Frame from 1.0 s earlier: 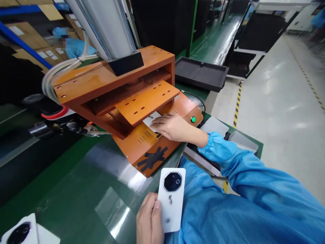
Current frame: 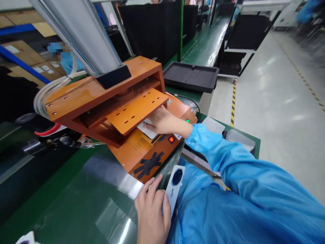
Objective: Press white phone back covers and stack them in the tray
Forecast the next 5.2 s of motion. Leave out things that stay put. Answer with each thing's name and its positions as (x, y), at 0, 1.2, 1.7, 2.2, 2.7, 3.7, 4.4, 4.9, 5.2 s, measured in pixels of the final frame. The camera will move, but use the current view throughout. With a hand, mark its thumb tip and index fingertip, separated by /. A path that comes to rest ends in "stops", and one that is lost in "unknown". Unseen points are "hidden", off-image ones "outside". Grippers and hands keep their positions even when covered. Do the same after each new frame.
white phone back cover: (174, 190) (216, 150) (236, 147) (230, 148) stops
white phone back cover: (149, 129) (156, 132) stops
clear plastic film sheet: (113, 220) (113, 220) (113, 220) (82, 241) (97, 240) outside (76, 241) stops
left hand: (163, 196)/(166, 197) (182, 198)/(176, 180) (191, 211)/(195, 204) (102, 236)/(107, 226) (98, 215)/(95, 210) (93, 216)/(94, 209) outside outside unknown
right hand: (149, 126)/(147, 117) (217, 150)/(215, 153) (237, 148)/(236, 148) (197, 167)/(193, 168) (88, 215)/(87, 213) (91, 213)/(96, 210) (141, 210)/(134, 218) (144, 209)/(137, 216) (143, 209)/(137, 215)

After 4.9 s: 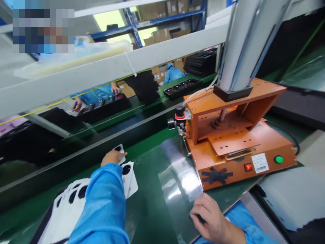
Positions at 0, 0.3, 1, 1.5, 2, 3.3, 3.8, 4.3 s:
white phone back cover: (119, 155) (129, 170) (158, 213) (159, 211) (157, 213) (158, 212) (154, 213) (222, 205)
right hand: (196, 213)/(191, 214) (195, 213)/(191, 214) (175, 204)/(178, 206) (155, 187)/(155, 190) (150, 196)/(151, 200) (151, 195)/(153, 195) (165, 234)/(165, 232) (254, 237)/(237, 226)

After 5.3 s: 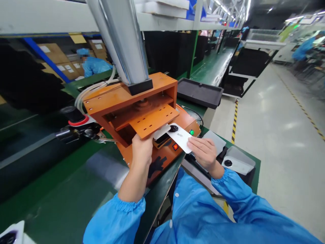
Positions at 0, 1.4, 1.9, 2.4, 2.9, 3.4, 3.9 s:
white phone back cover: (160, 132) (171, 186) (171, 179) (214, 160) (232, 164) (220, 167) (220, 167)
white phone back cover: (181, 138) (161, 137) stops
left hand: (156, 129)/(152, 131) (156, 199)/(158, 199) (160, 194)/(160, 195) unknown
right hand: (194, 147)/(187, 144) (187, 133)/(182, 129) (193, 148)/(190, 139) (214, 163)/(213, 164) (237, 167)/(236, 166) (189, 180)/(182, 179) (130, 223)/(123, 229)

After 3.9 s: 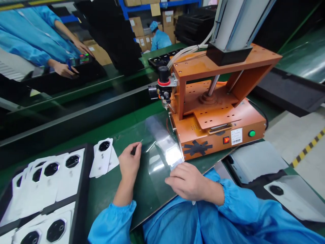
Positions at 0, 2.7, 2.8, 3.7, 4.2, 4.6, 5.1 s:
white phone back cover: (101, 157) (100, 154) (101, 156) (154, 180) stops
left hand: (141, 146)/(140, 145) (108, 143)/(98, 152) (104, 145)/(97, 151) (162, 200)/(158, 188) (164, 197)/(159, 186) stops
right hand: (172, 181)/(166, 181) (162, 173)/(161, 175) (162, 174)/(162, 175) (154, 155)/(154, 158) (147, 165)/(147, 167) (148, 163)/(149, 165) (146, 166)/(149, 169)

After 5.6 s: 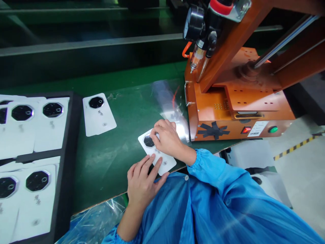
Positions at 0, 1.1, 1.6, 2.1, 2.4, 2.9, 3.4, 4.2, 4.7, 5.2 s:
white phone back cover: hidden hidden hidden outside outside (234, 178) (233, 178) (240, 159) (243, 168) (264, 191)
white phone back cover: (157, 152) (158, 153) (165, 158) (283, 149) (292, 122) (250, 103) (250, 107) (250, 114) stops
right hand: (152, 134)/(153, 137) (152, 134)/(153, 133) (174, 183)/(171, 179) (279, 171)/(288, 171) (282, 143)/(280, 135) (254, 110)/(242, 105) unknown

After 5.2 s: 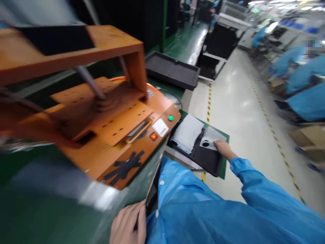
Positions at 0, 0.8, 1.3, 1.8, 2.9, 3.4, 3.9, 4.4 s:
white phone back cover: (210, 144) (203, 148) (203, 148) (203, 148) (203, 148) (203, 148) (203, 148) hidden
clear plastic film sheet: hidden (71, 221) (57, 242) (53, 237) outside outside outside hidden
right hand: (216, 146)/(215, 145) (129, 212)/(123, 216) (121, 223)/(114, 228) outside (98, 235)/(95, 243) (109, 236)/outside outside outside

